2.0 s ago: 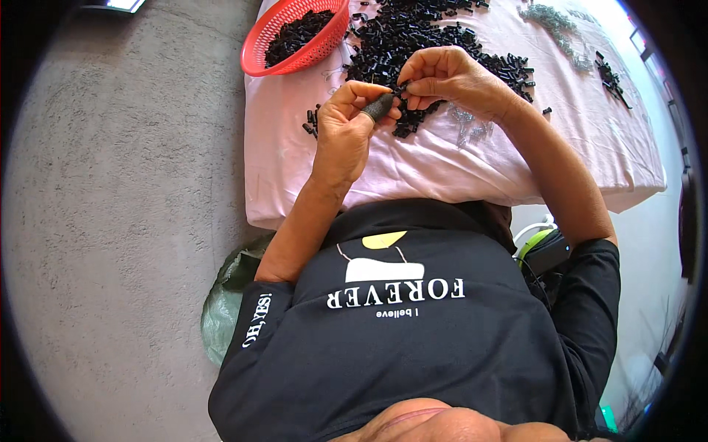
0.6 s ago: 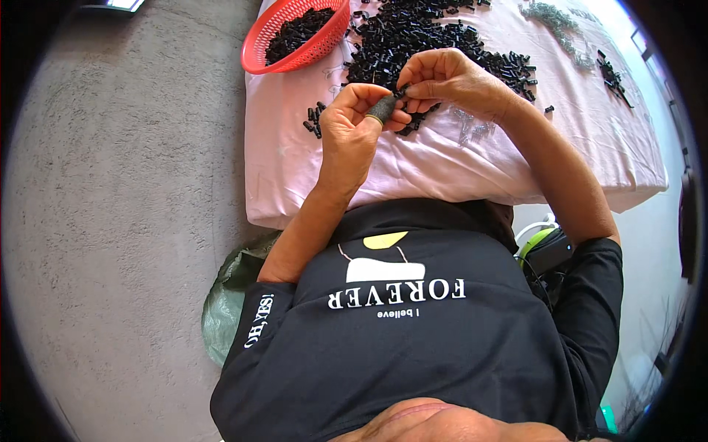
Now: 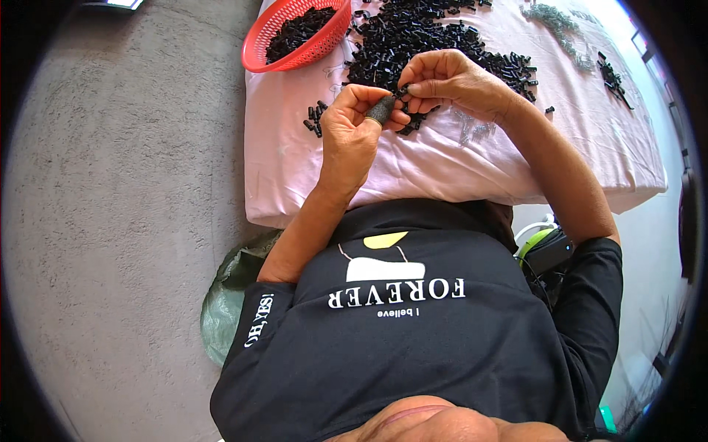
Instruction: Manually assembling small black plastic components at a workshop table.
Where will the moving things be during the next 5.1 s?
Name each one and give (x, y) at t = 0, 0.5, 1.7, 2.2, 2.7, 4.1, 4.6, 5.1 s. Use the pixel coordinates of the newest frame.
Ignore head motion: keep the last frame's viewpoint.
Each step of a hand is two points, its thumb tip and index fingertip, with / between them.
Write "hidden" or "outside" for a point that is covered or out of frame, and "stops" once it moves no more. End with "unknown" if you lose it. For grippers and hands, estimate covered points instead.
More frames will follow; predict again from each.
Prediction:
small black plastic clip: (402, 94) (396, 92) (398, 95) (400, 96) (403, 95) (401, 115) (397, 114) (301, 126)
left hand: (381, 111)/(388, 96) (380, 112)/(385, 99) (381, 112)/(384, 97) (389, 111)/(387, 99) (393, 110)/(386, 99) (395, 130)/(402, 104) (383, 126)/(392, 102) (302, 136)/(297, 125)
right hand: (411, 89)/(401, 86) (405, 91)/(400, 88) (405, 91)/(397, 89) (408, 92)/(397, 92) (409, 90)/(399, 89) (409, 113)/(395, 97) (410, 103)/(400, 102) (421, 67)/(407, 67)

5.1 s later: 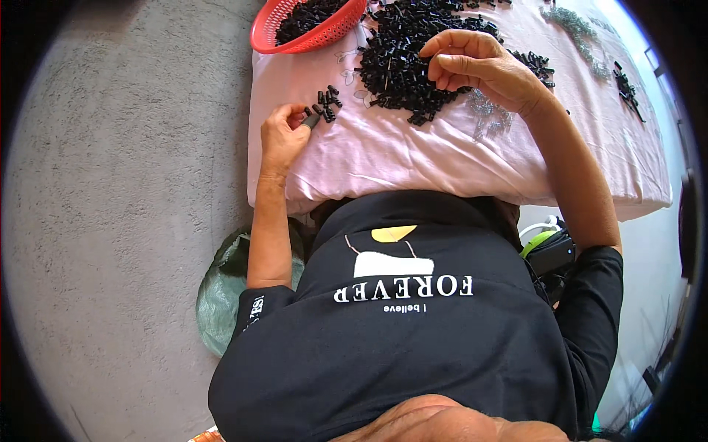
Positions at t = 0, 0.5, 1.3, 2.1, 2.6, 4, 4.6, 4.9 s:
left hand: (308, 121)/(303, 110) (318, 106)/(327, 96) (387, 75)/(395, 61) (393, 50)/(404, 39) (418, 50)/(425, 43) (445, 134)/(465, 126) (441, 131)/(458, 125) (403, 87)/(412, 76)
right hand: (439, 57)/(423, 56) (440, 47)/(428, 48) (449, 33)/(441, 35) (444, 35)/(437, 38) (438, 46)/(433, 44) (449, 38)/(438, 36) (440, 47)/(430, 43) (439, 54)/(431, 51)

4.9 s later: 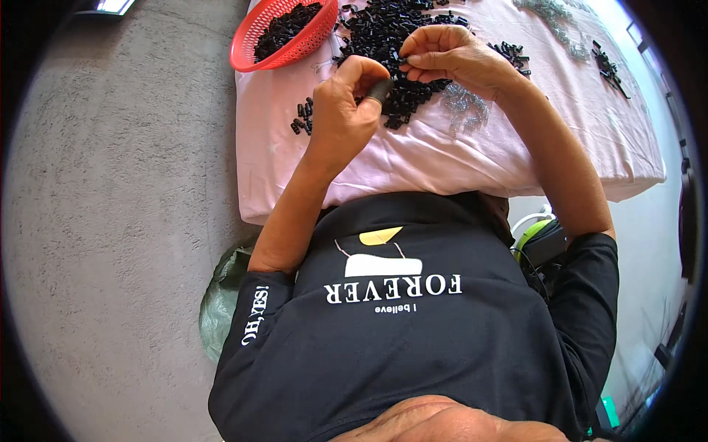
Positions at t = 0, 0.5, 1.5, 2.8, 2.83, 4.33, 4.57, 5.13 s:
small black plastic clip: (403, 62) (399, 72) (403, 66) (396, 91) (396, 91) (396, 101) (398, 100) (401, 108)
left hand: (378, 92)/(385, 80) (380, 88)/(384, 76) (378, 128)/(382, 118) (378, 111)/(382, 95) (379, 112)/(383, 96) (384, 118)/(398, 88) (384, 117)/(396, 90) (387, 121)/(403, 97)
right hand: (411, 55)/(404, 53) (407, 68)/(400, 64) (411, 61)/(401, 58) (407, 88)/(393, 84) (407, 88)/(394, 84) (401, 95)/(392, 85) (403, 96)/(392, 87) (406, 108)/(401, 94)

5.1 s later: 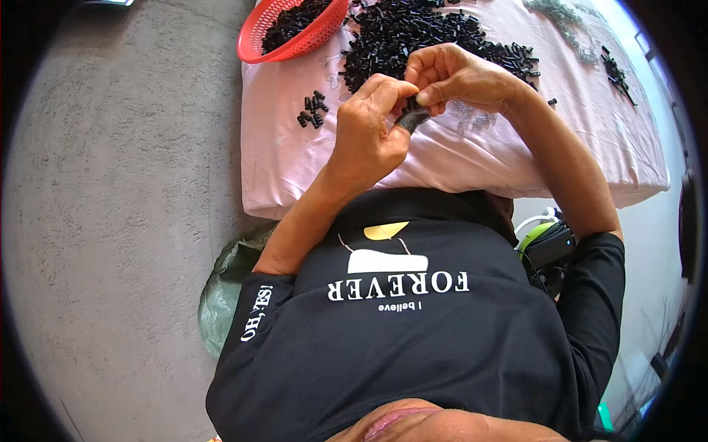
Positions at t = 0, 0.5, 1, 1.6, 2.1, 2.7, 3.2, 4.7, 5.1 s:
small black plastic clip: (412, 104) (306, 112) hidden hidden hidden hidden hidden hidden hidden
small black plastic clip: hidden hidden hidden hidden hidden hidden (382, 47) (414, 52) (422, 33)
left hand: (397, 116)/(414, 93) (307, 120)/(307, 104) (334, 107)/(341, 95) (370, 71)/(378, 54) (361, 56)/(368, 44) (354, 50)/(361, 42) (370, 55)/(378, 45) (408, 80)/(411, 69) (437, 128)/(461, 123)
right hand: (416, 104)/(412, 90) (417, 60)/(402, 52) (428, 39)/(418, 39) (427, 36)/(422, 39) unknown

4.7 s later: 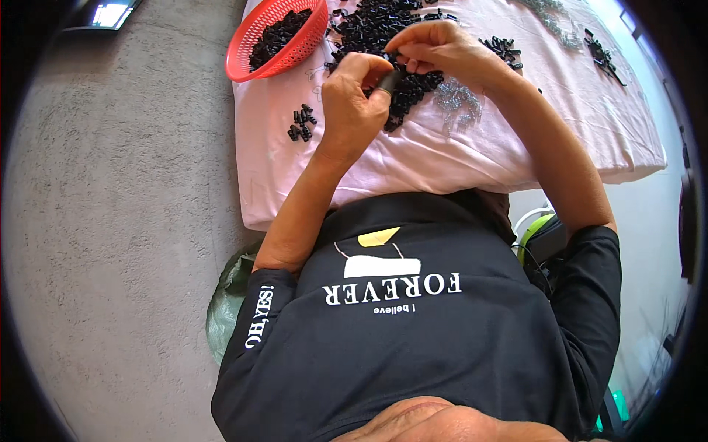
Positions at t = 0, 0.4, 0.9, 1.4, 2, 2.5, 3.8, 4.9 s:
small black plastic clip: (394, 57) (400, 38) (401, 46) (393, 69) (393, 76) (392, 67) (393, 74) (389, 82)
left hand: (390, 85)/(392, 75) (424, 130)/(447, 124) (408, 133)/(425, 127) (364, 95)/(372, 77) (372, 93)/(379, 76) (374, 109)/(380, 101) (364, 118)/(374, 100) (373, 93)/(379, 91)
right hand: (402, 48)/(391, 49) (403, 33)/(399, 37) (405, 41)/(399, 43) (398, 63)/(389, 64) (398, 74)/(389, 72) (399, 62)/(390, 60) (399, 70)/(390, 67) (399, 78)/(387, 74)

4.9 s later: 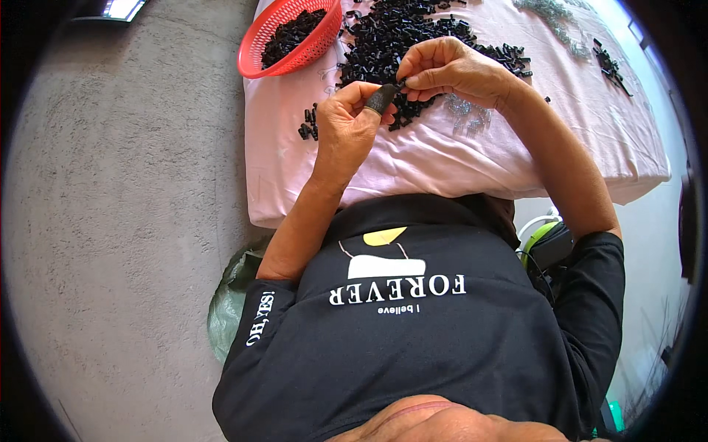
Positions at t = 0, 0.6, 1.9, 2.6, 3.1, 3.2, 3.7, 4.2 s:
small black plastic clip: (400, 85) (400, 98) stops
left hand: (385, 96)/(391, 94) (393, 112)/(391, 102) (376, 123)/(387, 105) (382, 128)/(387, 112) (383, 127)/(386, 112) (383, 127)/(387, 112) (382, 120)/(390, 106) (386, 120)/(389, 107)
right hand: (411, 82)/(399, 77) (407, 92)/(399, 87) stops

